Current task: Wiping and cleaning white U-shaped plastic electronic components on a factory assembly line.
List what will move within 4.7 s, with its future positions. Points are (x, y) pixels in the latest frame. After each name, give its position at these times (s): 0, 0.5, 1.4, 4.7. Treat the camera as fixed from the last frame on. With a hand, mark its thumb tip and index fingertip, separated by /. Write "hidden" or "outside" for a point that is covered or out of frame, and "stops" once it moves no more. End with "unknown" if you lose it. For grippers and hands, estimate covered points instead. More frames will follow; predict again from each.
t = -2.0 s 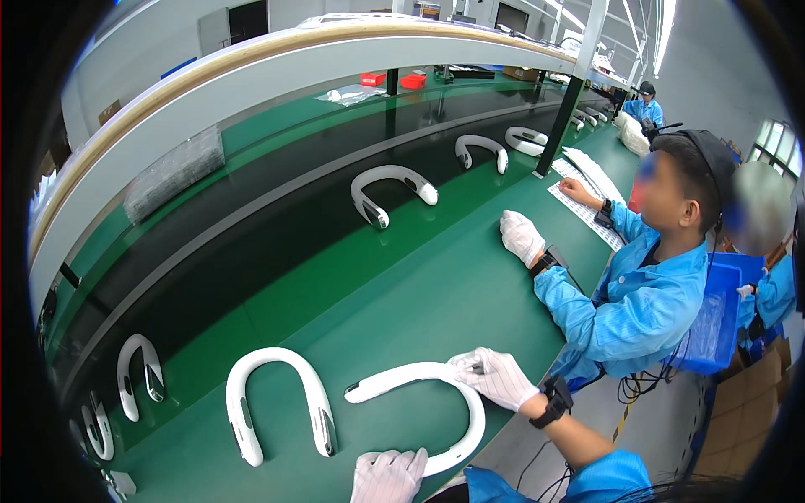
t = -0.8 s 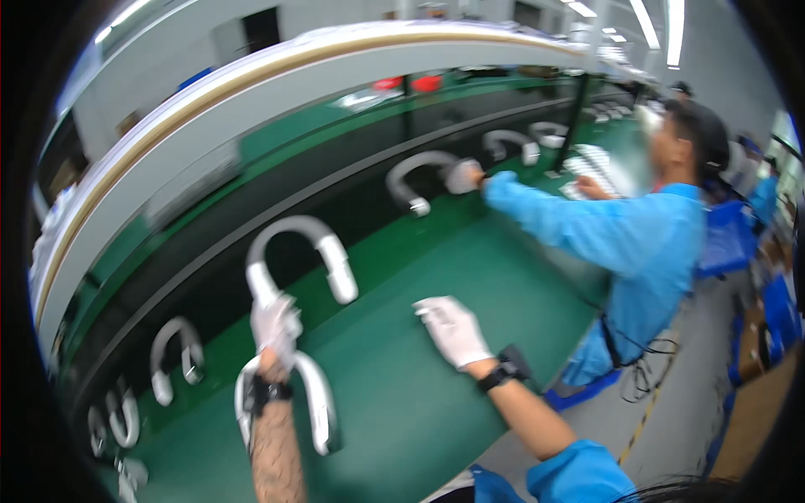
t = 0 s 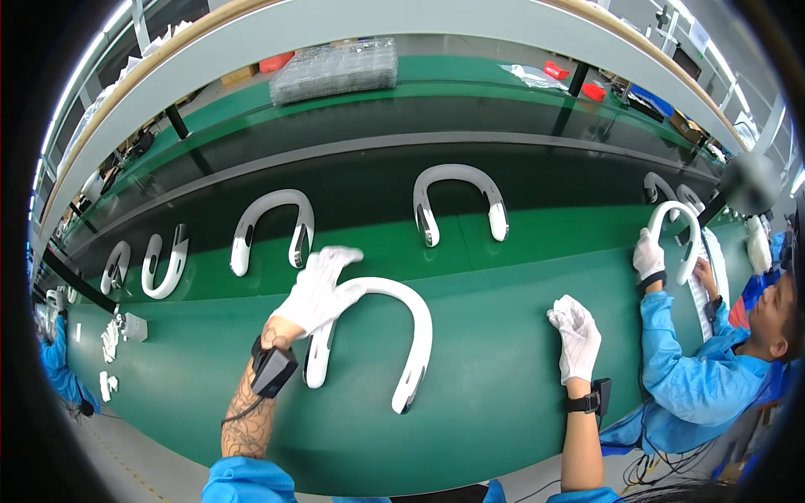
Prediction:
white U-shaped neck fan: (380, 285) (422, 303) (400, 308) (340, 337)
small white wiping cloth: (553, 314) (542, 322) (423, 289) (369, 269)
left hand: (358, 284)/(358, 255) (370, 343)/(379, 303) (339, 329)/(349, 316) (262, 359)/(265, 346)
right hand: (560, 314)/(565, 298) (543, 321)/(543, 311) (425, 290)/(425, 288) (368, 271)/(377, 266)

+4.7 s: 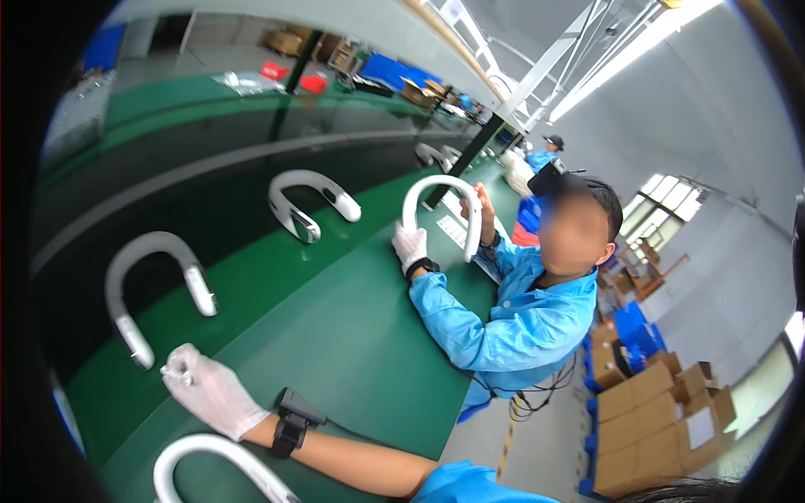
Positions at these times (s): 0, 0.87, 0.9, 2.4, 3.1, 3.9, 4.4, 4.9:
white U-shaped neck fan: (191, 444) (165, 438) (162, 441) (120, 467) (133, 470) hidden hidden hidden
small white wiping cloth: (174, 370) hidden hidden hidden hidden (142, 490) hidden hidden
right hand: (174, 372)/(178, 362) (248, 496)/(219, 477) (235, 484)/(206, 466) (139, 472)/(126, 456) (136, 481)/(128, 467) (151, 499)/(145, 492) unknown

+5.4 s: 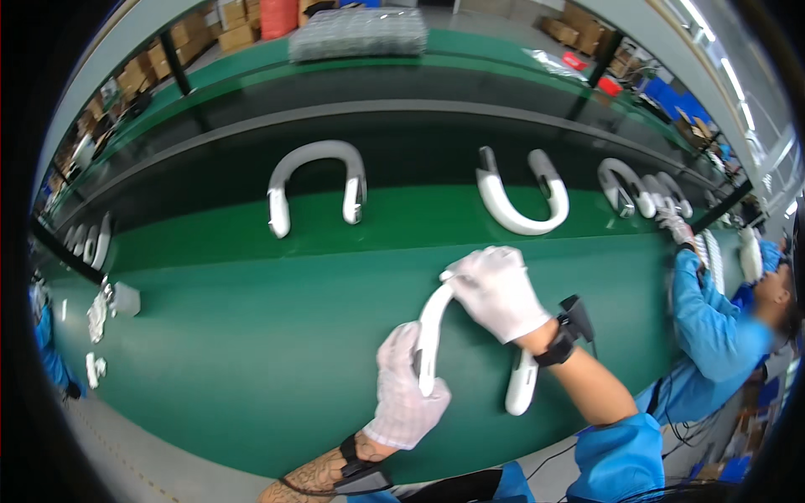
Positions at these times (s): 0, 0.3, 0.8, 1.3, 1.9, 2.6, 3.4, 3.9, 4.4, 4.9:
white U-shaped neck fan: (450, 287) (470, 282) (449, 287) (431, 290) (408, 297) (362, 293) (321, 286) (321, 286) (321, 286) (311, 295)
small white wiping cloth: (447, 275) (433, 333) (483, 405) (465, 413) (425, 419) (408, 347) (381, 280) (395, 269) (391, 263) (370, 281)
left hand: (427, 378)/(410, 326) (406, 378)/(399, 329) (382, 389)/(409, 380) (360, 395)/(379, 389) (327, 388)/(352, 377) (385, 448)/(381, 399) (360, 496)/(373, 482) outside unknown
right hand: (450, 293)/(460, 295) (452, 337)/(460, 336) (484, 405)/(491, 392) (463, 412)/(464, 401) (422, 424)/(423, 408) (395, 362)/(406, 350) (379, 280)/(386, 279) (387, 263)/(403, 259) (386, 263)/(401, 259) (381, 276)/(380, 269)

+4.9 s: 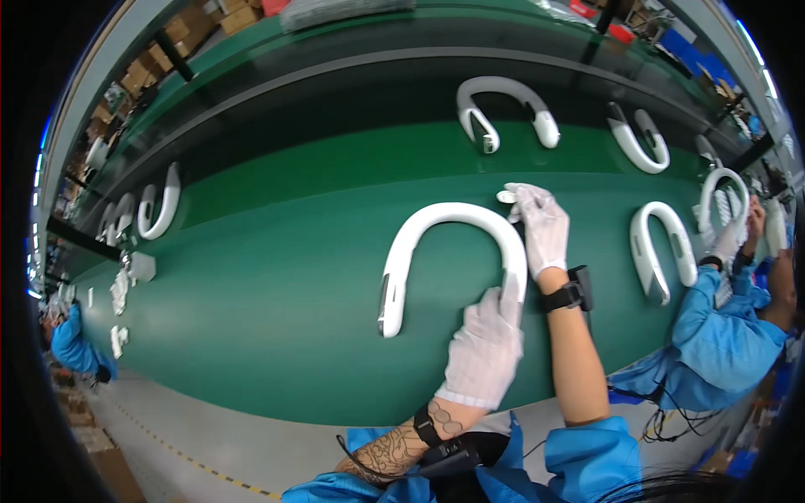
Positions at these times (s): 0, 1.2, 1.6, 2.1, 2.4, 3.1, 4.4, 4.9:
white U-shaped neck fan: (453, 211) (407, 203) (377, 192) (307, 202) (308, 204) (307, 217) (272, 233) (272, 229)
left hand: (518, 337)/(511, 276) (408, 379)/(389, 332) (381, 377)/(363, 323) (293, 338)/(302, 326) (286, 349)/(293, 331) (297, 375)/(295, 343) (260, 329)/(248, 290) (252, 331)/(234, 291)
right hand: (520, 190)/(513, 187) (344, 385)/(315, 363) (325, 359)/(305, 342) (269, 405)/(247, 386) (252, 377)/(225, 355) (215, 334)/(215, 313) (316, 331)/(302, 293) (300, 306)/(320, 295)

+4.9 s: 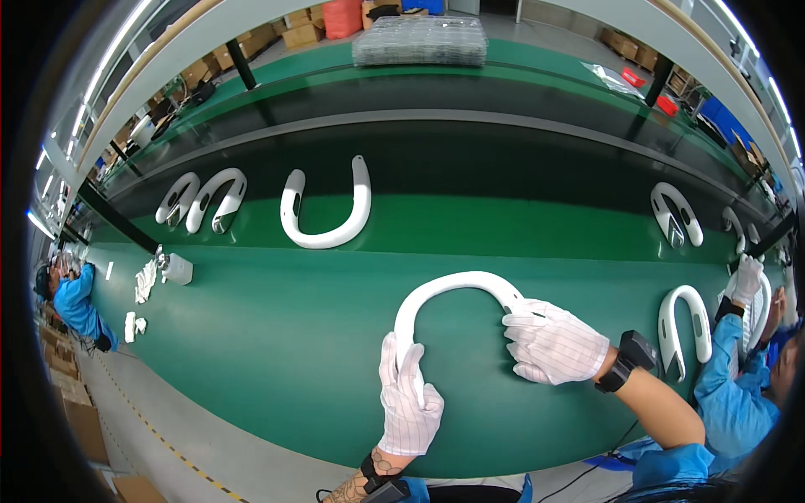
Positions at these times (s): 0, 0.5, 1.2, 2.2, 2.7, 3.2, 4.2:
white U-shaped neck fan: (463, 279) (468, 278) (479, 242) (523, 231) (538, 218) (534, 187) (538, 163)
white U-shaped neck fan: (321, 241) (321, 241) (321, 241) (321, 241) (321, 241) (415, 228) (360, 342)
left hand: (421, 389)/(417, 345) (428, 385)/(409, 329) (443, 348)/(445, 299) (463, 345)/(481, 316) (447, 276)/(450, 256) (416, 235)/(405, 224) (339, 350)/(352, 345)
right hand: (513, 366)/(531, 356) (506, 382)/(520, 379) (532, 271)/(522, 255) (529, 217)/(545, 235) (567, 252)/(581, 249) (559, 264)/(567, 242) (539, 269)/(538, 248)

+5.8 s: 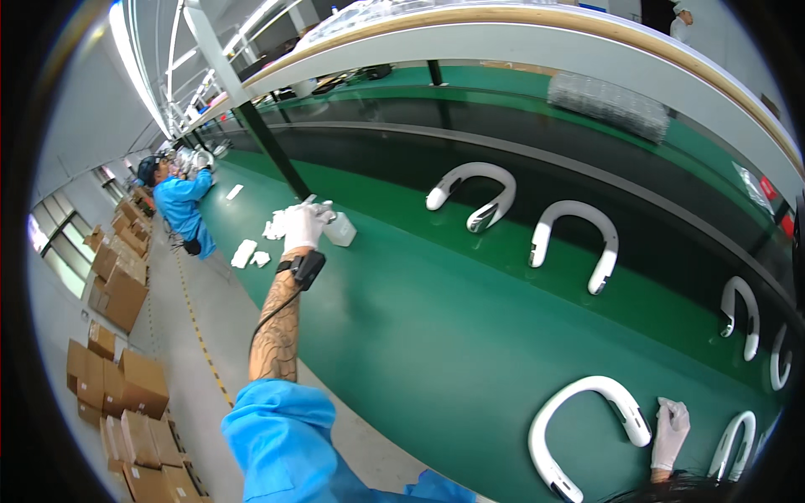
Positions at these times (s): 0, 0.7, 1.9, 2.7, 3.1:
small white wiping cloth: (663, 404) (640, 396) (614, 384) (607, 378) (602, 374)
left hand: (328, 213)/(326, 207) (315, 198)/(306, 204) (300, 201)/(301, 201) (298, 192)/(292, 192) (299, 194)/(297, 194)
right hand: (665, 409)/(662, 407) (640, 404)/(644, 411) (618, 391)/(616, 394) (610, 384)/(607, 386) (605, 380)/(602, 382)

